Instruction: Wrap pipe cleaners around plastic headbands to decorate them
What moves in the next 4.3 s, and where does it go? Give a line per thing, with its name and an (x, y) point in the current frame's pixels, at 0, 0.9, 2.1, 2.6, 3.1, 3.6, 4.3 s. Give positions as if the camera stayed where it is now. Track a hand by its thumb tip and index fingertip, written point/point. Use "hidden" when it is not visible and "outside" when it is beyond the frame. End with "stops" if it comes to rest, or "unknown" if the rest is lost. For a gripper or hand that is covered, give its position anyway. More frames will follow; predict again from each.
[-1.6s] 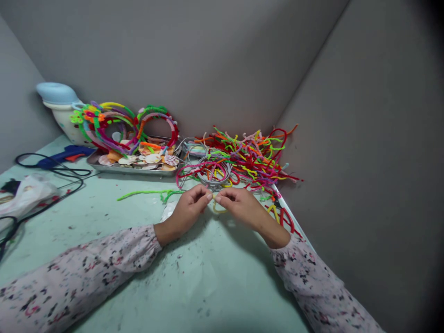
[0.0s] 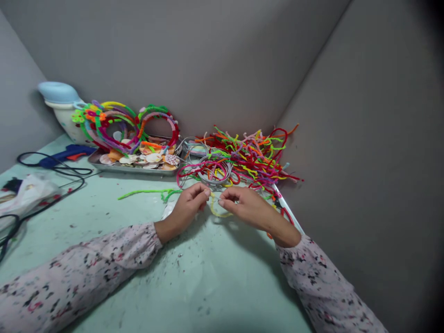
pale yellow pipe cleaner: (214, 211) (212, 210) (232, 221) (243, 196) (240, 182) (233, 180) (228, 183)
right hand: (221, 202)/(221, 206) (214, 206)/(208, 186) (215, 199)/(213, 194) (216, 199)/(214, 197) (215, 197)/(215, 195) (216, 197)/(216, 199) (217, 198)/(221, 204)

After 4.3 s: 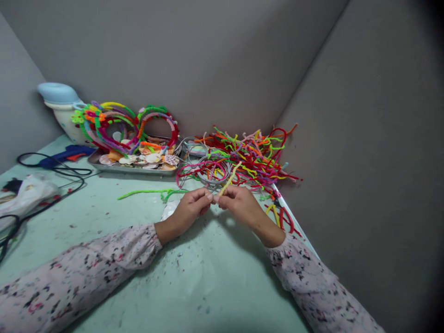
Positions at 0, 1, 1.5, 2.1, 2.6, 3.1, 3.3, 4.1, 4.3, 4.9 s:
pale yellow pipe cleaner: (228, 183) (222, 189) (217, 193) (215, 193) (214, 197) (214, 196) (214, 197) (212, 190) (212, 188) (210, 184)
left hand: (213, 196)/(209, 207) (214, 196)/(211, 206) (213, 192)/(208, 204) (212, 193)/(208, 204) (213, 194)/(210, 204) (213, 194)/(210, 204) (213, 195)/(211, 204) (209, 186)/(206, 197) (210, 186)/(212, 189) (206, 176)/(202, 186)
right hand: (216, 198)/(220, 204) (218, 197)/(224, 208) (217, 201)/(221, 199) (216, 199)/(217, 197) (217, 200)/(217, 200) (217, 199)/(219, 201) (217, 199)/(220, 205) (222, 195)/(221, 199) (223, 191)/(222, 196) (232, 183)/(233, 175)

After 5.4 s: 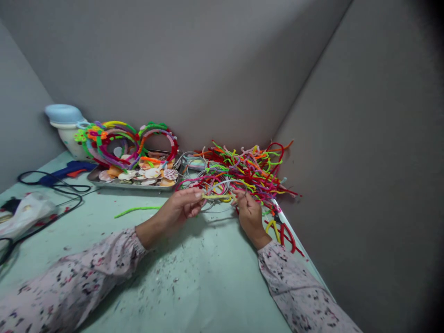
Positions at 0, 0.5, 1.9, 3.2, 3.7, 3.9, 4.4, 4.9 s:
pale yellow pipe cleaner: (218, 197) (218, 195) (228, 234) (227, 242) (221, 241) (224, 241) (224, 243) (223, 249)
left hand: (204, 195)/(204, 197) (202, 194)/(200, 198) (212, 211)/(211, 215) (212, 216)/(213, 213) (210, 211)/(212, 214) (210, 209)/(211, 211) (212, 212)/(211, 216) (211, 213)/(213, 215)
right hand: (241, 195)/(233, 192) (239, 203)/(239, 196) (218, 217)/(213, 213) (221, 216)/(219, 208) (220, 218)/(217, 210) (222, 220)/(216, 213) (221, 216)/(217, 211) (220, 216)/(217, 212)

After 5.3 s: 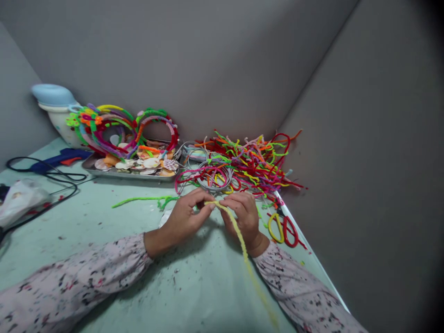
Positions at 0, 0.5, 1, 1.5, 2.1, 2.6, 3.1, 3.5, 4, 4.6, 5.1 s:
pale yellow pipe cleaner: (243, 245) (250, 248) (254, 224) (248, 204) (242, 180) (234, 174) (224, 168) (236, 170) (233, 167) (228, 166) (217, 177)

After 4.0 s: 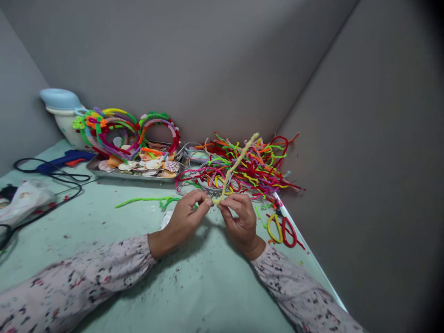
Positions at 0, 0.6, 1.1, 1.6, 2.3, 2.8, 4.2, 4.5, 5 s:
pale yellow pipe cleaner: (233, 168) (228, 168) (218, 178) (219, 181) (216, 191) (215, 194) stops

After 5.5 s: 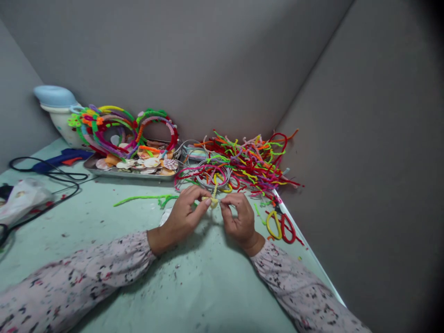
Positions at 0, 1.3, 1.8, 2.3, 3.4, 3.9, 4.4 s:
pale yellow pipe cleaner: (214, 195) (216, 204) (220, 210) (234, 207) (238, 200) (236, 204) (237, 204)
thin grey plastic headband: (219, 202) (219, 200) (217, 200) (213, 202) (214, 205) stops
right hand: (225, 206)/(222, 204) (220, 205)/(219, 201) (221, 205)/(219, 202) (218, 204)/(219, 206) (218, 205)/(216, 209) stops

